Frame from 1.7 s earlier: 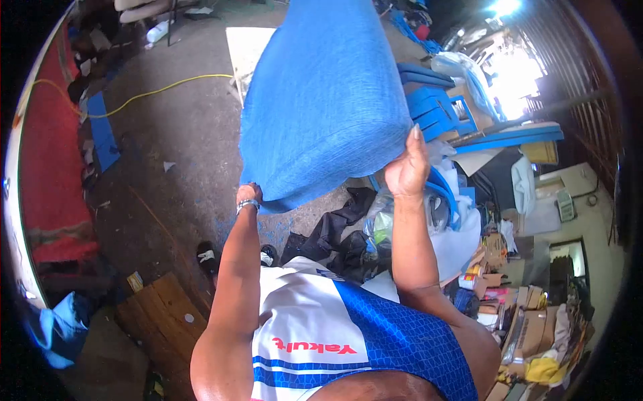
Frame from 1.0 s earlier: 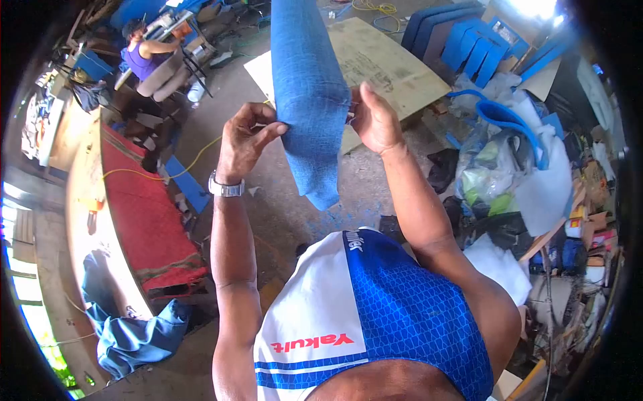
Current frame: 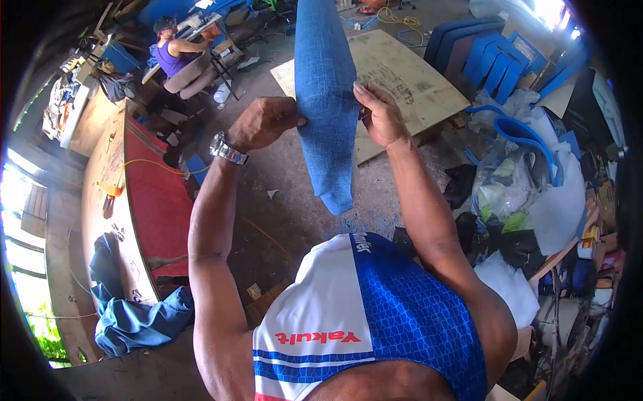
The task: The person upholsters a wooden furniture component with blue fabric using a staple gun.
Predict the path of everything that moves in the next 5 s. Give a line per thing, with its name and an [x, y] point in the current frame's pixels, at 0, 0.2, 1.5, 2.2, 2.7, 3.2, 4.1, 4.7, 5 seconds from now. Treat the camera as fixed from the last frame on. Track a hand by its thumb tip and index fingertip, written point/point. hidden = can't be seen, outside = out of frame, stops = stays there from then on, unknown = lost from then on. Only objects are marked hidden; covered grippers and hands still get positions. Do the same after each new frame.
wooden panel covered in blue fabric: [325, 90] [328, 87] [324, 94] [338, 84] [340, 81] [365, 70] stops
orange pneumatic staple gun: [109, 204] [109, 204] [109, 204] [109, 204] [109, 204] [109, 204] [109, 204] [104, 200] [108, 189]
left hand: [302, 122]/[296, 118] [297, 120]/[290, 119] [345, 145]/[296, 116] [334, 97]/[337, 81] [329, 113]/[313, 82] [240, 234]/[244, 240] [114, 170]/[116, 168] [117, 181]/[121, 181] [119, 157]/[121, 157]
right hand: [359, 86]/[348, 87] [363, 83]/[348, 81] [357, 90]/[350, 100] [364, 102]/[353, 94] [374, 114]/[364, 109] [379, 259]/[380, 257] [251, 169]/[254, 171] [207, 193]/[210, 196] [199, 217]/[201, 224]

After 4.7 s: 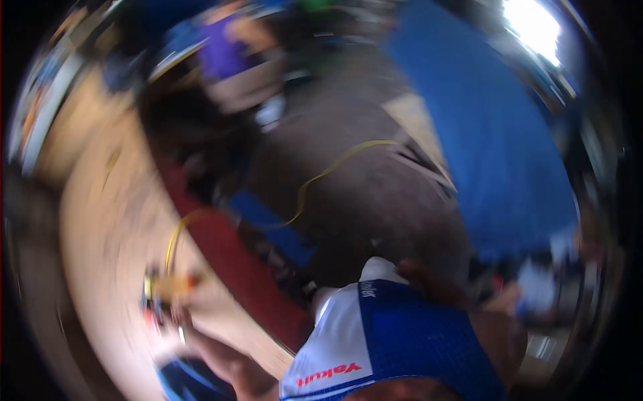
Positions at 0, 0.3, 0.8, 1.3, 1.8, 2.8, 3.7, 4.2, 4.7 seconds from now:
orange pneumatic staple gun: [153, 299] [193, 297] [324, 275] [489, 212] [485, 280] [450, 309] [508, 333] [534, 308] [552, 266]
left hand: [187, 264]/[192, 260] [204, 220]/[202, 219] [172, 194]/[160, 194] [480, 221]/[472, 215] [525, 250]/[532, 245] [485, 237]/[490, 234] [500, 238]/[494, 237] [511, 229]/[504, 232] [583, 230]/[580, 213]
right hand: [395, 268]/[400, 270] [401, 299]/[403, 305] [403, 267]/[404, 266] [481, 242]/[472, 229] [489, 274]/[483, 272] [462, 304]/[454, 304] [499, 331]/[504, 332] [530, 305]/[527, 306] [548, 266]/[545, 266]

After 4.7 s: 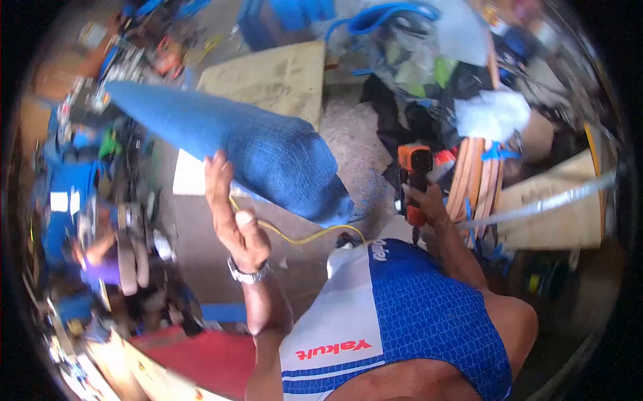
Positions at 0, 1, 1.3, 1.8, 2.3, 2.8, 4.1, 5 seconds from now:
wooden panel covered in blue fabric: [241, 145] [228, 81] [215, 109] [255, 113] [272, 148] [286, 155] [266, 177] [257, 158]
orange pneumatic staple gun: [414, 180] [312, 112] [292, 104] [297, 106] stops
left hand: [247, 212]/[226, 164] [288, 141]/[254, 155] [295, 140]/[257, 164] [292, 183]/[257, 196] [302, 217]/[289, 216] [276, 197]/[262, 191] [295, 209]/[285, 206] [299, 213]/[284, 222]
right hand: [406, 188]/[408, 183] [322, 125]/[316, 118] [295, 112]/[292, 108] [297, 130]/[291, 138] [300, 124]/[299, 134] [296, 128]/[285, 134] [297, 110]/[271, 124] [300, 129]/[272, 138]

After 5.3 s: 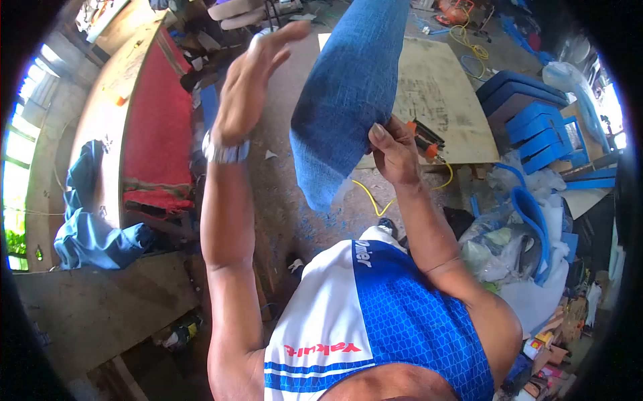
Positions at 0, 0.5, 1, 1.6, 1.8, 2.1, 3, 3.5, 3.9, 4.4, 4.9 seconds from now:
wooden panel covered in blue fabric: [347, 100] [370, 93] [387, 98] [394, 100] [401, 104] [420, 100] [418, 81] [420, 86] [424, 81] [438, 76] [424, 72]
orange pneumatic staple gun: [426, 139] [426, 139] [426, 139] [426, 139] [426, 139] [426, 139] [417, 144] [420, 175] [412, 170] [417, 162] [432, 131]
left hand: [263, 41]/[303, 35] [372, 73]/[381, 57] [360, 65]/[366, 61] [380, 123]/[380, 75] [366, 129]/[373, 76] [376, 130]/[369, 75] [365, 133]/[358, 74] [371, 143]/[387, 92] [368, 143]/[406, 89] [417, 119]/[381, 53] [391, 79]/[362, 37]
right hand: [375, 125]/[360, 115] [380, 132]/[370, 133] [376, 133]/[362, 135] [381, 138]/[370, 138] [378, 141]/[370, 136] [406, 133]/[408, 127] [419, 152]/[418, 146] [433, 202]/[422, 168] [429, 194]/[408, 168] [426, 184]/[420, 170] [430, 143]/[431, 126]

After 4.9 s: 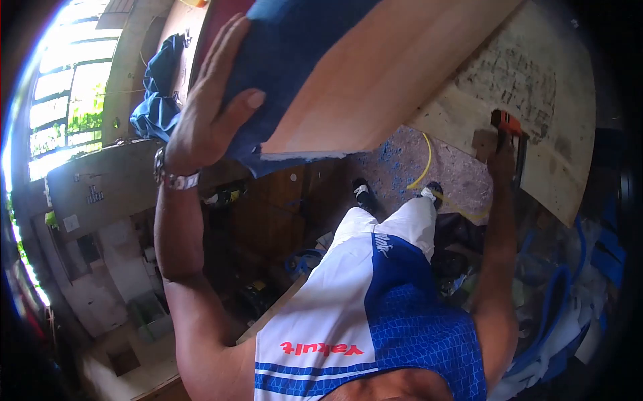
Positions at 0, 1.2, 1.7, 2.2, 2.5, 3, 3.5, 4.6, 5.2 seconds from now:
wooden panel covered in blue fabric: [352, 70] [194, 117] [229, 108] [397, 97] [346, 103] [314, 103] [350, 107] [352, 104] [363, 104]
left hand: [260, 95]/[242, 26] [298, 146]/[302, 146] [313, 118]/[320, 122] [346, 128]/[353, 143] [342, 130]/[344, 135] [321, 128]/[325, 130] [342, 125]/[355, 137] [347, 131]/[353, 140] [349, 127]/[362, 137]
right hand: [496, 148]/[507, 129] [183, 169]/[177, 114] [202, 158]/[216, 113] [245, 80]/[257, 63] [333, 99]/[332, 96] [337, 112]/[340, 113] [354, 125]/[361, 123] [348, 129]/[357, 126] [360, 131]/[369, 127]

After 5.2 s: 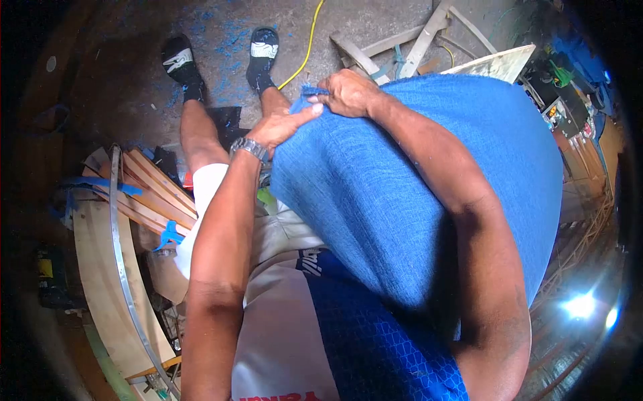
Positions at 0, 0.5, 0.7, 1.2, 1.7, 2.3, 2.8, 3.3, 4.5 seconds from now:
wooden panel covered in blue fabric: [422, 190] [426, 192] [425, 194] [429, 200] [430, 182] [472, 233] [453, 239] [456, 249] [448, 203]
left hand: [319, 103]/[309, 113] [313, 103]/[303, 111] [312, 102]/[302, 113] [306, 96]/[292, 110] [294, 67]/[275, 74] [294, 49]/[275, 52] [302, 46]/[287, 54] [311, 68]/[290, 72] [315, 84]/[293, 78]
right hand: [313, 100]/[324, 93] [333, 104]/[342, 96] [338, 100]/[339, 93] [354, 81]/[354, 56] [517, 394]/[534, 358] [470, 381]/[493, 356] [424, 395]/[466, 379] [410, 359]/[444, 360] [367, 208]/[374, 197]

